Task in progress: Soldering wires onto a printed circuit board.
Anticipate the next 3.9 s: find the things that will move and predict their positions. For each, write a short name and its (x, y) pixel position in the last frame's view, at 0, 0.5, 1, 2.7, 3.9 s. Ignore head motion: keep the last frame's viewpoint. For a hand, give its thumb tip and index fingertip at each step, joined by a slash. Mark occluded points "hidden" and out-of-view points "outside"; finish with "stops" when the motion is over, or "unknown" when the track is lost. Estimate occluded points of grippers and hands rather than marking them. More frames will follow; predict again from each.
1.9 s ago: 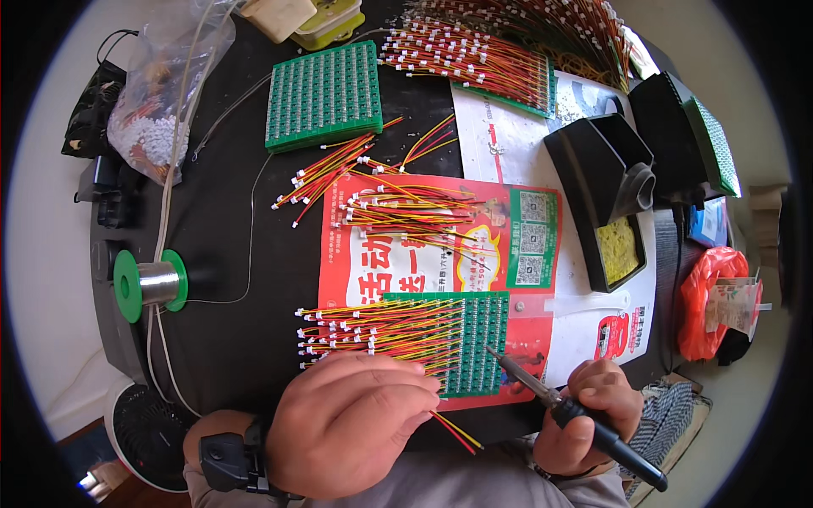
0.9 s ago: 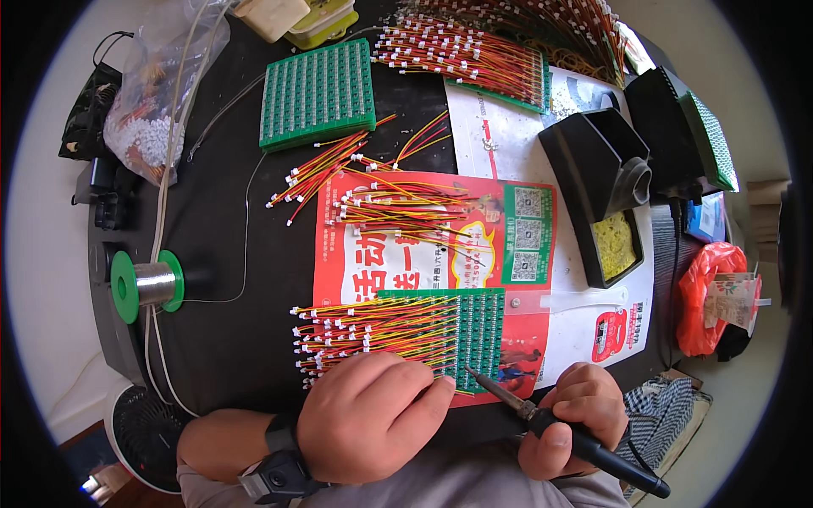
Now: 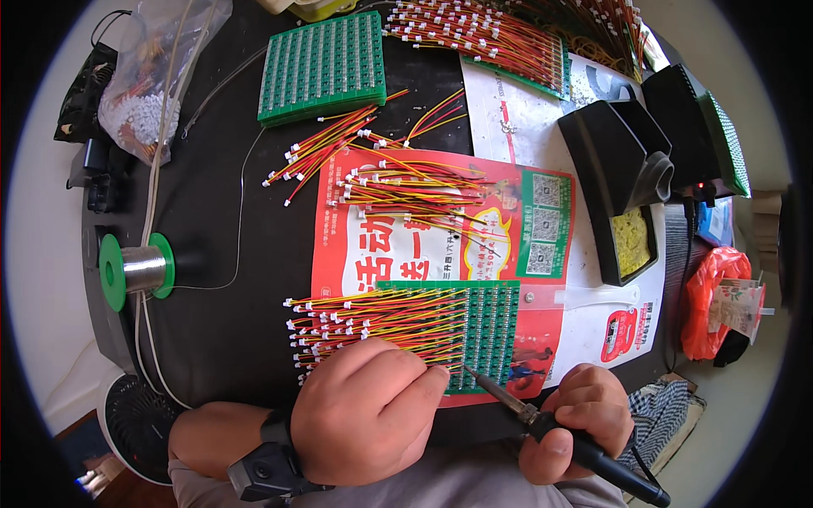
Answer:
right hand: (538, 436)/(561, 412) (546, 437)/(567, 412) (558, 443)/(579, 414) (541, 443)/(567, 414) (538, 438)/(564, 412)

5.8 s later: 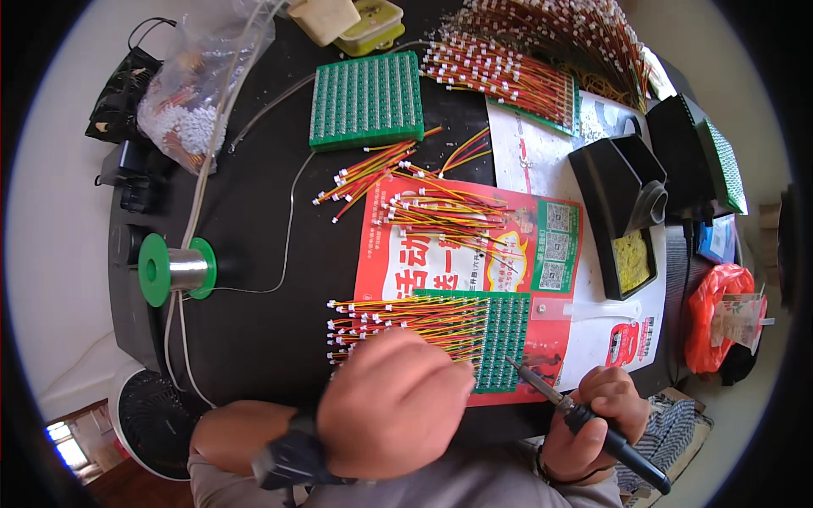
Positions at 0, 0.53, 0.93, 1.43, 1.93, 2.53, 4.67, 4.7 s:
red and yellow wire with white connector: hidden hidden hidden hidden (407, 216) (410, 214) (415, 326) (414, 330)
left hand: (449, 379)/(461, 369) (390, 236)/(403, 208) (437, 246)/(455, 179) (441, 264)/(452, 227) (358, 211)/(383, 191) (375, 192)/(393, 179) (424, 346)/(433, 333) (422, 350)/(432, 340)
right hand: (579, 422)/(598, 401) (580, 424)/(589, 402) (560, 417)/(586, 400) (558, 416)/(587, 400) (561, 417)/(588, 400) (564, 414)/(588, 398) (572, 421)/(592, 400) (573, 421)/(591, 399)

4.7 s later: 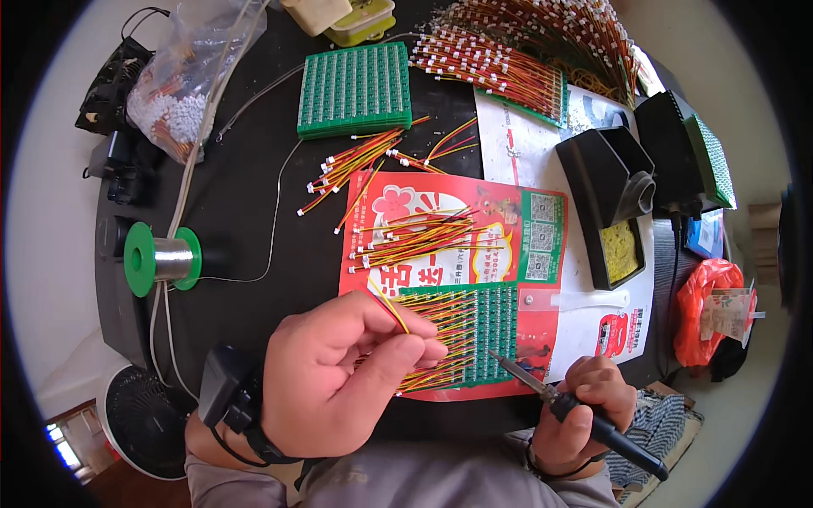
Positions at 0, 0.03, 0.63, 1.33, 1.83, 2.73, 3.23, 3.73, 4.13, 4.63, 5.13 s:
black-handled soldering iron: (579, 415) (579, 415) (578, 415) (569, 426) (563, 427) stops
red and yellow wire with white connector: (398, 317) (397, 321) (470, 408) (454, 378) (456, 371) (457, 370) (454, 374) stops
left hand: (407, 337)/(416, 324) (405, 341)/(415, 331) (454, 399)/(471, 388) (444, 392)/(456, 386) (439, 389)/(457, 376) (442, 388)/(460, 376) (442, 388)/(455, 380) stops
right hand: (563, 411)/(582, 389) (564, 412)/(581, 389) (547, 424)/(589, 390) (553, 424)/(568, 408) (539, 422)/(559, 408) (545, 424)/(567, 406) (536, 423)/(557, 410) (533, 421)/(553, 408) (546, 422)/(563, 407) (536, 420)/(556, 407) (539, 421)/(557, 408)

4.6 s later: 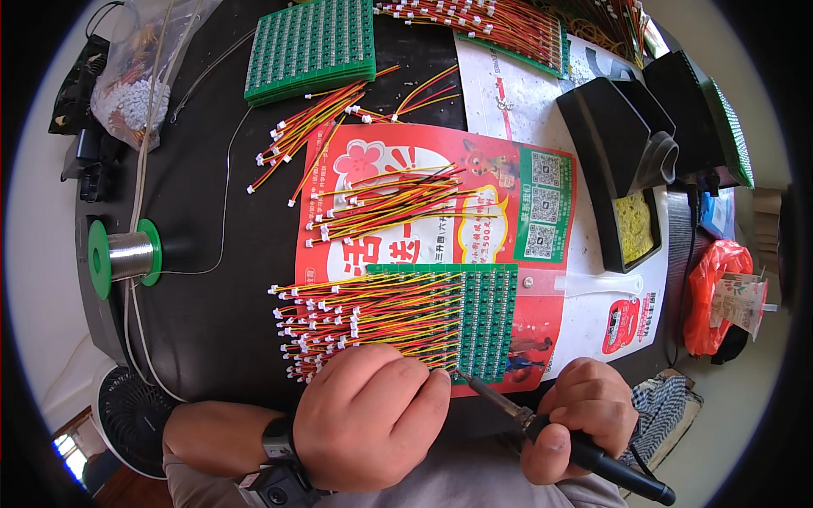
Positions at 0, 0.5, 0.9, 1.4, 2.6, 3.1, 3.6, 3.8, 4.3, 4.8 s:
black-handled soldering iron: (561, 438) (561, 438) (579, 427) (584, 418) (578, 415) (599, 409) (571, 444) stops
red and yellow wire with white connector: hidden hidden hidden (369, 229) (415, 396) (449, 394) (458, 399) (463, 407) (458, 400) (438, 374)
left hand: (418, 390)/(436, 378) (419, 388)/(435, 378) (423, 389)/(439, 379) (319, 251)/(312, 235) (406, 384)/(406, 377) (419, 382)/(433, 376) (426, 397)/(443, 395) (439, 400)/(454, 399) (429, 399)/(448, 392) (419, 389)/(436, 383)
right hand: (535, 432)/(559, 414) (538, 434)/(560, 415) (587, 455)/(599, 414) (549, 450)/(596, 389) (519, 431)/(596, 385) (577, 441)/(612, 373) (535, 436)/(560, 418) (542, 435)/(566, 417) unknown

